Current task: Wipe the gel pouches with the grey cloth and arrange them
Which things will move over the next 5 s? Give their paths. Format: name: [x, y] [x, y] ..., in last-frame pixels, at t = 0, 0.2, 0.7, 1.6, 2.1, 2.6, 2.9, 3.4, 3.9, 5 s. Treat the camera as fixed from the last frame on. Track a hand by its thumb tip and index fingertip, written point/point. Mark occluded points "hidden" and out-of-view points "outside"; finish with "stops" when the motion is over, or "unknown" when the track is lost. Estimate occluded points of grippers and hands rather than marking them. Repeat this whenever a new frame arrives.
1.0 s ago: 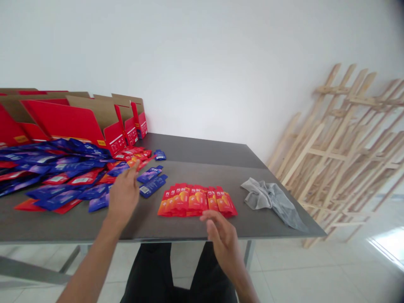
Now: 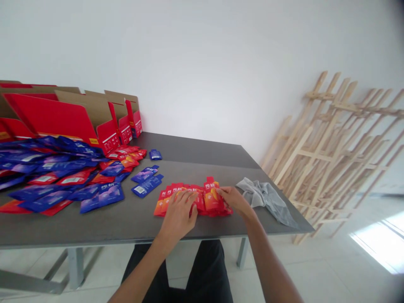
red and orange gel pouch: [212, 195] [207, 194] [206, 198] stops
red and orange gel pouch: hidden hidden hidden hidden hidden hidden [155, 165] [199, 205] [191, 194] [191, 198]
left hand: [194, 205]/[199, 195] [198, 204]/[201, 197] [200, 204]/[203, 199] [189, 195]/[193, 192] [139, 159]/[124, 155] unknown
right hand: [217, 189]/[217, 198] [212, 189]/[211, 196] [211, 191]/[210, 191] [211, 192]/[213, 192] [229, 202]/[225, 202] [239, 209]/[235, 210] [215, 203]/[208, 205] [201, 209]/[204, 220] [200, 188]/[204, 198] [198, 190]/[200, 195]

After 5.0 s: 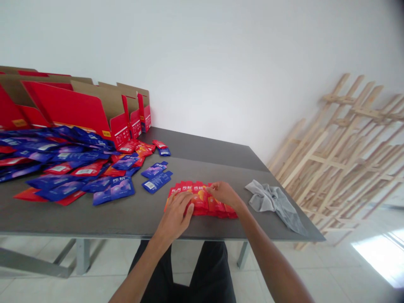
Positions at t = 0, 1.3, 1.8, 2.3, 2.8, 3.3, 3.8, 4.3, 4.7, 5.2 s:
red and orange gel pouch: hidden [150, 146] [200, 163] [222, 192] [213, 198] stops
left hand: [192, 205]/[198, 197] [159, 146]/[154, 149] [195, 161]/[193, 169] [210, 192]/[211, 191] [206, 201]/[209, 198] [205, 202]/[209, 198] [202, 202]/[203, 193] [204, 203]/[205, 195] [204, 204]/[205, 197] [188, 188]/[187, 183]
right hand: [207, 189]/[209, 195] [250, 211]/[250, 223] [237, 192]/[228, 189] [227, 190]/[223, 195] [215, 193]/[220, 201] [216, 194]/[218, 190] [217, 195]/[218, 188] [216, 192]/[214, 189] [211, 191]/[210, 187] [223, 188]/[221, 184]

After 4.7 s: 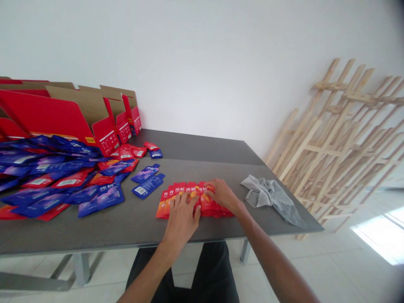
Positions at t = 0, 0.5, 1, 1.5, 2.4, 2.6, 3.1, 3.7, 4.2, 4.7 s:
red and orange gel pouch: hidden hidden hidden hidden [215, 206] [211, 198] [202, 193] stops
left hand: [198, 205]/[199, 198] [179, 191]/[180, 185] [136, 155]/[125, 155] unknown
right hand: [206, 191]/[204, 187] [217, 187]/[215, 183] [247, 202]/[244, 199] [258, 211]/[254, 210] [219, 205]/[219, 213] [215, 193]/[216, 200] [205, 188]/[209, 195] [205, 193]/[209, 194] [204, 193]/[207, 192] [200, 191]/[197, 184]

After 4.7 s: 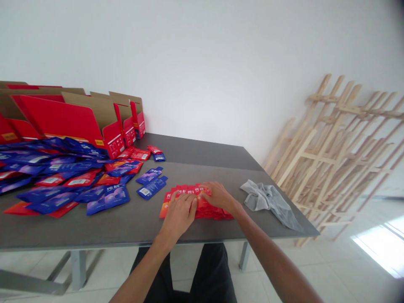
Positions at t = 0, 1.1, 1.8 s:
left hand: [196, 200]/[199, 202] [195, 200]/[199, 202] [129, 173]/[120, 166]
right hand: [202, 193]/[199, 187] [200, 198]/[200, 190] [230, 209]/[223, 210]

